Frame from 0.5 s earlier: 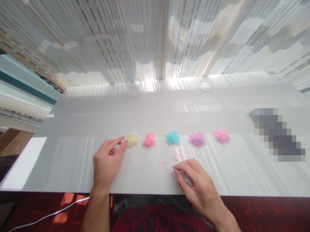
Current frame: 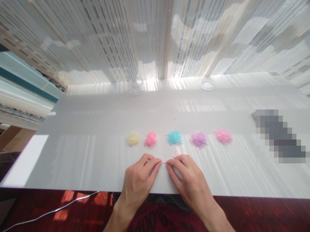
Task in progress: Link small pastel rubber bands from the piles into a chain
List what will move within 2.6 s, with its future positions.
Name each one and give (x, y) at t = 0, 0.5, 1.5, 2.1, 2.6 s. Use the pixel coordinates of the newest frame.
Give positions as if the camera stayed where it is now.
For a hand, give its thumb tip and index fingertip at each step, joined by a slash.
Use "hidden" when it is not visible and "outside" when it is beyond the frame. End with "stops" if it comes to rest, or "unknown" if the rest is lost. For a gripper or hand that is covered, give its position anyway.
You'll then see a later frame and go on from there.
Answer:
pink rubber band: (164, 162) (167, 165) (148, 136) hidden hidden
light pink rubber band: hidden hidden (176, 158) (183, 160) (230, 133)
left hand: (159, 163)/(162, 162) (161, 167)/(164, 166) (144, 136)/(144, 135) (176, 161)/(180, 159) (172, 159)/(174, 157)
right hand: (170, 166)/(167, 165) (174, 167)/(169, 163) (183, 160)/(178, 158) (191, 162)/(187, 160) (234, 132)/(233, 132)

